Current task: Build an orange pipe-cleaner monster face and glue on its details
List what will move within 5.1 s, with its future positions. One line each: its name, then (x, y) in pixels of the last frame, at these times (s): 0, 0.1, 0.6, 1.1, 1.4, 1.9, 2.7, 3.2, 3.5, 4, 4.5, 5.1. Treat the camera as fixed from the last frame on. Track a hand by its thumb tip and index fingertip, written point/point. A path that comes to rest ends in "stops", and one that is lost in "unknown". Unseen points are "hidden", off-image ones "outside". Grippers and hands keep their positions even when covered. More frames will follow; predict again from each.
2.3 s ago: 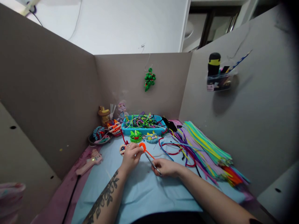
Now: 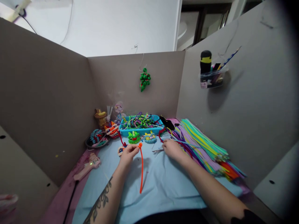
left hand: (139, 147)/(139, 149) (140, 148)/(140, 149) (142, 151)/(143, 154) stops
right hand: (163, 148)/(162, 150) (152, 150)/(151, 150) (146, 151)/(145, 155) (144, 151)/(147, 155) (146, 153)/(145, 157) (145, 152)/(146, 155) (145, 151)/(145, 154) (145, 151)/(145, 155) (145, 152)/(143, 155) (147, 149)/(147, 155) stops

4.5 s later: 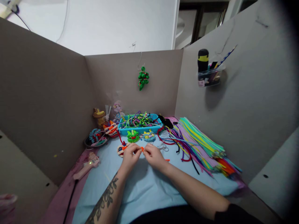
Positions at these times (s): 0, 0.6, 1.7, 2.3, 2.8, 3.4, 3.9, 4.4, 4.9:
orange pipe-cleaner coil: (142, 149) (142, 148) (142, 147) (139, 145) (137, 146) (139, 145) (140, 145) (138, 143) (142, 148)
small metal scissors: (163, 147) (163, 147) (163, 147) (160, 148) (162, 142) (147, 161) (148, 160) (154, 153) hidden
left hand: (142, 150)/(143, 153) (141, 149)/(143, 152) (140, 149)/(142, 150) (139, 149)/(141, 149) (138, 149)/(140, 149) (140, 151)/(142, 150) (139, 150)/(143, 150) (138, 146)/(139, 147) (140, 147)/(140, 149)
right hand: (145, 149)/(146, 155) (146, 149)/(147, 154) (145, 150)/(146, 154) (166, 149)/(165, 150) (162, 144)/(163, 147) (147, 155)/(147, 177) (147, 153)/(149, 170) (153, 159)/(153, 160) unknown

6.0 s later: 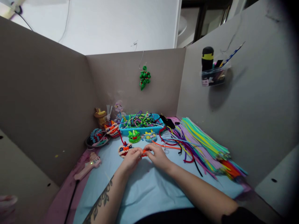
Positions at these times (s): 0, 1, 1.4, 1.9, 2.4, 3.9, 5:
orange pipe-cleaner coil: (144, 152) (143, 150) (145, 151) (144, 150) (144, 149) (144, 148) (142, 146)
left hand: (143, 152)/(143, 154) (144, 151)/(145, 152) (146, 153)/(146, 150) (144, 151)/(144, 148) (144, 150)/(144, 147) (143, 149)/(143, 144) (142, 148)/(140, 144)
right hand: (145, 152)/(144, 152) (146, 151)/(145, 147) (149, 149)/(148, 151) (147, 150)/(147, 153) (146, 148)/(147, 150) (145, 151)/(144, 146) (144, 148)/(146, 146)

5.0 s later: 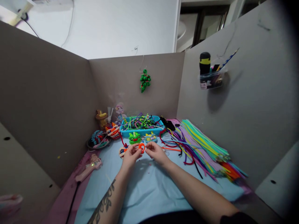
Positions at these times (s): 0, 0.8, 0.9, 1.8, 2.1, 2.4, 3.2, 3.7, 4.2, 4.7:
orange pipe-cleaner coil: (142, 147) (141, 150) (140, 150) (141, 150) (141, 150) (140, 151) (140, 151) (140, 150) (143, 151) (145, 154)
left hand: (142, 150)/(141, 145) (144, 152)/(139, 149) (144, 152)/(139, 150) (144, 151)/(139, 148) (145, 152)/(140, 149) (145, 152)/(140, 148) (144, 151)/(139, 148) (142, 150)/(138, 145) (145, 152)/(145, 145) (148, 156)/(149, 150)
right hand: (145, 150)/(146, 148) (146, 151)/(144, 149) (146, 152)/(143, 148) (147, 153)/(144, 154) (147, 153)/(143, 152) (146, 152)/(142, 151) (147, 152)/(144, 153) (146, 153)/(143, 153) (145, 152)/(145, 152) (145, 155)/(146, 154)

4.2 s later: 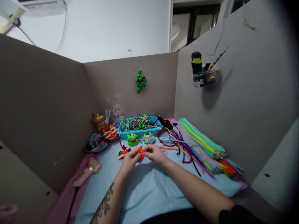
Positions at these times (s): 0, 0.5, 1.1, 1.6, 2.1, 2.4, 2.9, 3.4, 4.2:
left hand: (142, 153)/(142, 146) (145, 157)/(147, 151) (146, 157)/(146, 149) (143, 153)/(143, 149) (143, 152)/(143, 150) (141, 151)/(141, 149) (140, 153)/(141, 149) (141, 153)/(138, 147) (140, 153)/(139, 151)

